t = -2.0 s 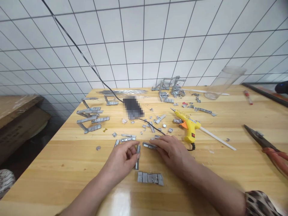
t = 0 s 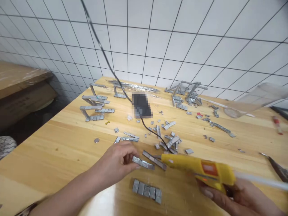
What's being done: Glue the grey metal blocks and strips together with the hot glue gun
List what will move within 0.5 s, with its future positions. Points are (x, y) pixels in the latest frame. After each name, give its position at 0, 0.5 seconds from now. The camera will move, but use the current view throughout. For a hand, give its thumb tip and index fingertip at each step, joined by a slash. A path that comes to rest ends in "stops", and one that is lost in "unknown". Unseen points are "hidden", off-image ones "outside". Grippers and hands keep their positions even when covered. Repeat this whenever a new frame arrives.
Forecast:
yellow hot glue gun: (200, 169) (181, 176)
right hand: (200, 185)/(191, 175) (185, 186)/(172, 169)

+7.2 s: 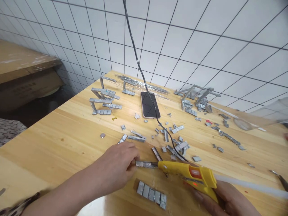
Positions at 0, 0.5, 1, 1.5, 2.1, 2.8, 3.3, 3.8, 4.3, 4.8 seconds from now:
yellow hot glue gun: hidden hidden hidden (205, 170) (197, 171) (191, 171) stops
grey metal strip: (145, 164) (145, 165) (145, 165) (149, 168) stops
grey metal strip: (158, 155) (158, 155) (158, 155) (158, 155) (153, 157) (149, 158) stops
left hand: (130, 163)/(135, 167) (129, 163)/(135, 168) (130, 162)/(135, 167) (137, 166)/(139, 166) (148, 151)/(154, 155) (142, 155)/(146, 160) (143, 156)/(145, 162) (143, 156)/(146, 163) (143, 155)/(147, 164) (140, 155)/(146, 161)

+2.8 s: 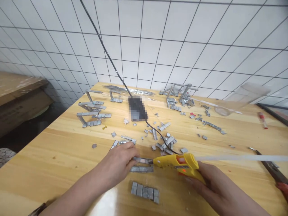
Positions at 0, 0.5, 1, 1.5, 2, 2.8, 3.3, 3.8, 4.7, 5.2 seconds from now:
yellow hot glue gun: (178, 163) (179, 163) (178, 163) (178, 163) (178, 163) (175, 162) (172, 162) (174, 161) (174, 162) (168, 161)
right hand: (185, 173)/(188, 181) (183, 174)/(187, 181) (183, 173)/(185, 180) (183, 174)/(186, 180) (183, 173)/(187, 181) (178, 173)/(177, 174) (176, 172)/(176, 177) (178, 172)/(180, 178) (178, 174)/(179, 178) (171, 171)/(169, 172)

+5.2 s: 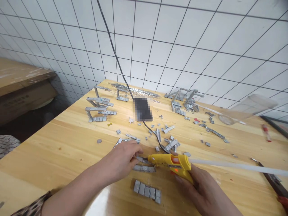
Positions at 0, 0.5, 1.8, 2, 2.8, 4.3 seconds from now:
right hand: (175, 172)/(172, 174) (174, 173)/(172, 174) (175, 177)/(178, 184) (175, 176)/(178, 184) (175, 176)/(177, 183) (171, 173)/(170, 175)

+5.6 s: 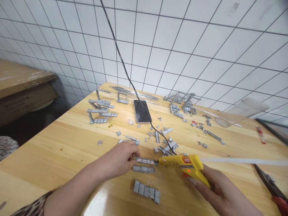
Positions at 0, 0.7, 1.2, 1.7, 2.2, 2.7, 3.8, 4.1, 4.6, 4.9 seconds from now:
yellow hot glue gun: (184, 163) (203, 155) (197, 154) (181, 162) (159, 166) (151, 162) (153, 169) (153, 169) (154, 168) (153, 166)
grey metal strip: (146, 161) (153, 150) (132, 135) (122, 175) (113, 171) (113, 175) (120, 174) stops
left hand: (131, 158)/(137, 162) (142, 150)/(141, 144) (125, 131)/(128, 126) (125, 173)/(131, 163) (113, 173)/(120, 164) (111, 175)/(115, 177) (116, 174)/(121, 176) stops
right hand: (188, 177)/(187, 181) (203, 168)/(212, 184) (200, 167)/(196, 176) (183, 177)/(179, 180) (162, 180)/(157, 175) (154, 174)/(152, 175) (156, 177)/(157, 184) (156, 178)/(158, 183) (157, 178)/(159, 185) (157, 177)/(157, 179)

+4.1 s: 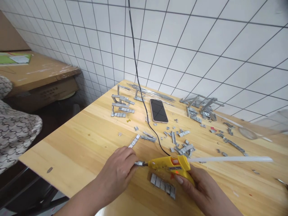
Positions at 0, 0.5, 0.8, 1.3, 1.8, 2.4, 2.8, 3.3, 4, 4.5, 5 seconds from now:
yellow hot glue gun: (171, 164) (172, 164) (170, 163) (171, 163) (200, 156) (181, 165) (171, 166) (170, 166) stops
right hand: (175, 173)/(175, 179) (176, 173)/(176, 180) (175, 172)/(173, 175) (175, 173)/(173, 177) (201, 166)/(195, 170) (184, 175)/(183, 182) (177, 177)/(167, 172) (174, 175)/(165, 170) (174, 174)/(171, 176) (175, 173)/(171, 174) (174, 174)/(175, 181)

